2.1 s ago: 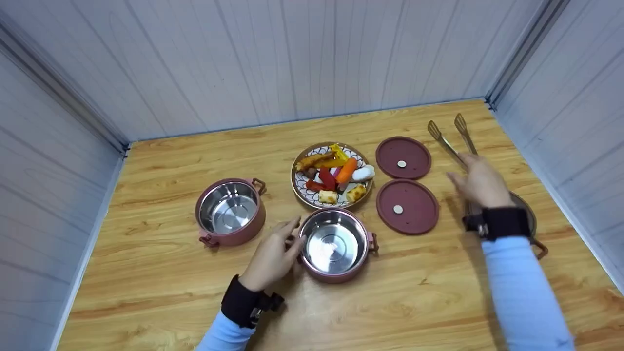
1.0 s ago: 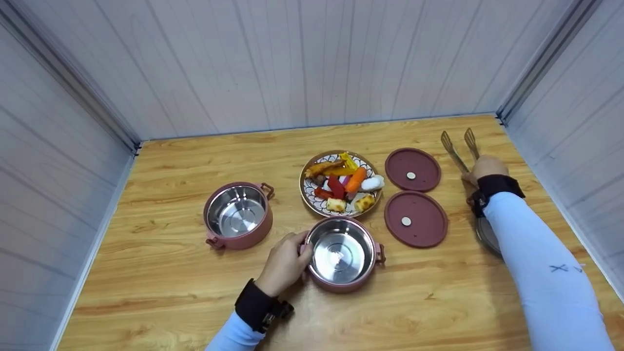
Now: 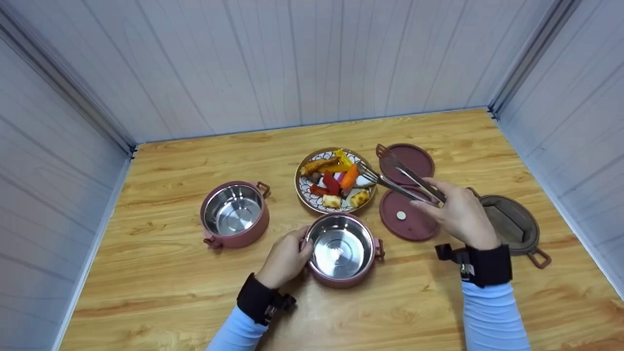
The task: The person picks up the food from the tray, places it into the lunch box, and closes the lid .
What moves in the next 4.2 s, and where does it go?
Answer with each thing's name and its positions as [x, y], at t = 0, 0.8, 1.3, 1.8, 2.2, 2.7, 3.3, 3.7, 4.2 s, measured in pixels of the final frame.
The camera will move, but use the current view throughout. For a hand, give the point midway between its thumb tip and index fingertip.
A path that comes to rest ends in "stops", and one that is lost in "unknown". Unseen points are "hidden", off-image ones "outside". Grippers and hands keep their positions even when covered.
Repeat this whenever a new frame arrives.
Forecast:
metal tongs: [402, 181] [401, 189] [404, 191] [404, 188] [404, 187] [401, 188] [404, 176] [405, 177] [397, 213]
shrimp sushi piece: [365, 180] [365, 180] [367, 181] [366, 178] [363, 178] [362, 180] [365, 166] [360, 167] [344, 226]
right hand: [414, 189] [409, 198] [417, 197] [417, 195] [415, 196] [413, 199] [421, 194] [424, 192] [418, 216]

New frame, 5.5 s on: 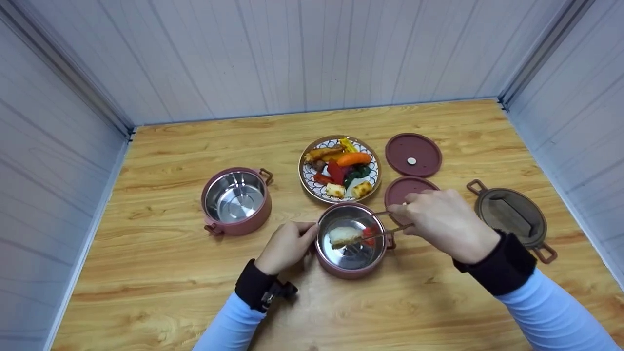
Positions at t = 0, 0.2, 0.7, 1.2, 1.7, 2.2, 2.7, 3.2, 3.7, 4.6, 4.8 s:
metal tongs: [378, 225] [381, 221] [380, 222] [386, 217] [409, 183] [401, 196] [400, 195] [403, 192] [404, 189] [407, 188] [411, 187]
yellow grilled tofu piece: [362, 190] [362, 190] [362, 190] [362, 190] [362, 190] [362, 190] [364, 186] [369, 184] [370, 180] [371, 177] [371, 173]
right hand: [395, 222] [398, 210] [398, 213] [405, 213] [419, 192] [411, 202] [411, 200] [414, 198] [419, 193] [422, 193] [426, 193]

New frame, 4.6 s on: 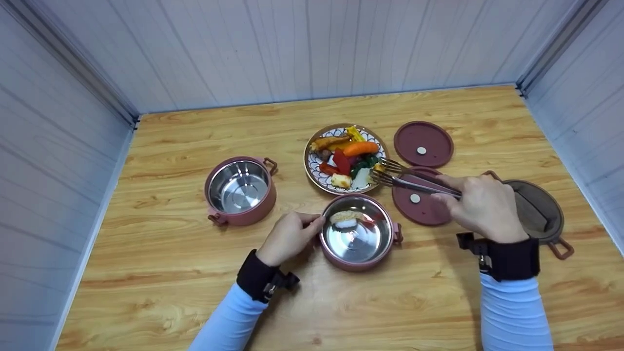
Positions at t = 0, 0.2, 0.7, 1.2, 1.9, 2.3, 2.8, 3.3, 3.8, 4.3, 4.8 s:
metal tongs: [415, 179] [420, 178] [401, 214] [378, 230] [395, 209] [415, 180] [423, 172] [398, 162] [394, 154] [392, 149] [411, 149]
yellow grilled tofu piece: [378, 168] [378, 164] [342, 217] [333, 238] stops
right hand: [432, 184] [436, 184] [416, 212] [393, 224] [417, 208] [434, 186] [435, 177] [418, 170] [413, 158] [408, 149] [431, 151]

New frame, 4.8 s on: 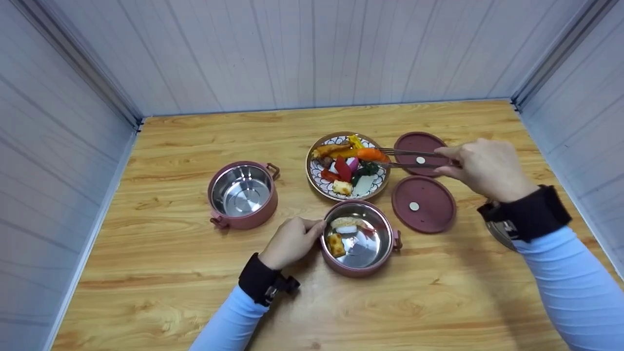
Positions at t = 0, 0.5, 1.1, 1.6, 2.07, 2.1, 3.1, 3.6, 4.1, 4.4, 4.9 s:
metal tongs: [411, 158] [413, 213] [397, 237] [392, 229] [388, 224] [388, 224] [406, 193] [418, 164] [384, 179] [378, 180] [385, 177]
orange sausage: [371, 155] [363, 218] [366, 250] [361, 243] [356, 238] [357, 238] [364, 234] stops
right hand: [431, 161] [440, 208] [422, 233] [410, 214] [415, 211] [415, 211] [426, 196] [435, 175] [399, 186] [391, 186] [397, 184]

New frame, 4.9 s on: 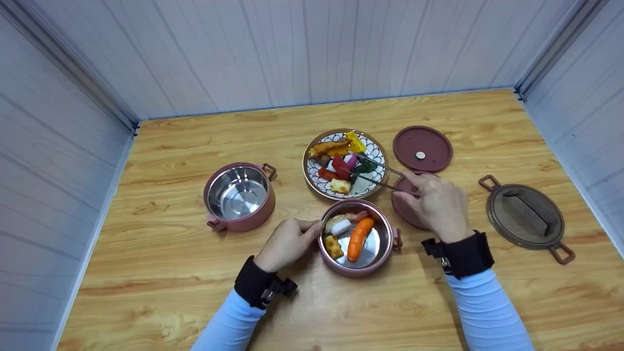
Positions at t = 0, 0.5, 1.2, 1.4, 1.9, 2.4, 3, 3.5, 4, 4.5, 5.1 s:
metal tongs: [382, 175] [375, 179] [386, 175] [385, 176] [391, 179] [408, 191] [402, 231] [399, 237] [399, 235] [397, 238] [404, 170]
dark red food slice: [341, 168] [341, 168] [351, 166] [351, 167] [355, 169] [356, 187] [355, 253] [350, 258] stops
right hand: [395, 182] [384, 185] [400, 182] [399, 181] [408, 184] [429, 196] [426, 222] [421, 230] [417, 231] [414, 232] [424, 180]

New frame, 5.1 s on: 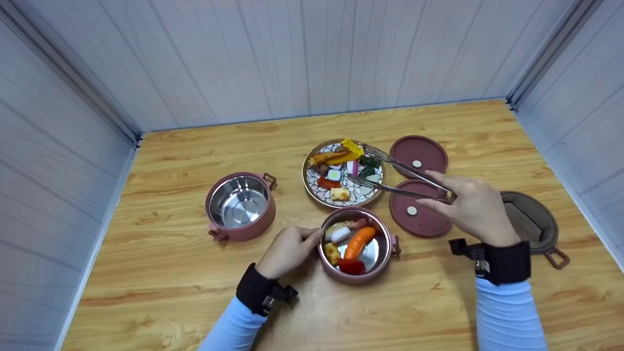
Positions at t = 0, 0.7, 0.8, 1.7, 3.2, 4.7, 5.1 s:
metal tongs: [401, 177] [377, 192] [377, 193] [389, 195] [405, 217] [403, 197] [405, 179]
white grilled tofu cube: [340, 194] [340, 194] [340, 194] [348, 191] [356, 221] [369, 255] [369, 255]
right hand: [420, 187] [396, 197] [394, 197] [404, 199] [427, 216] [423, 197] [423, 188]

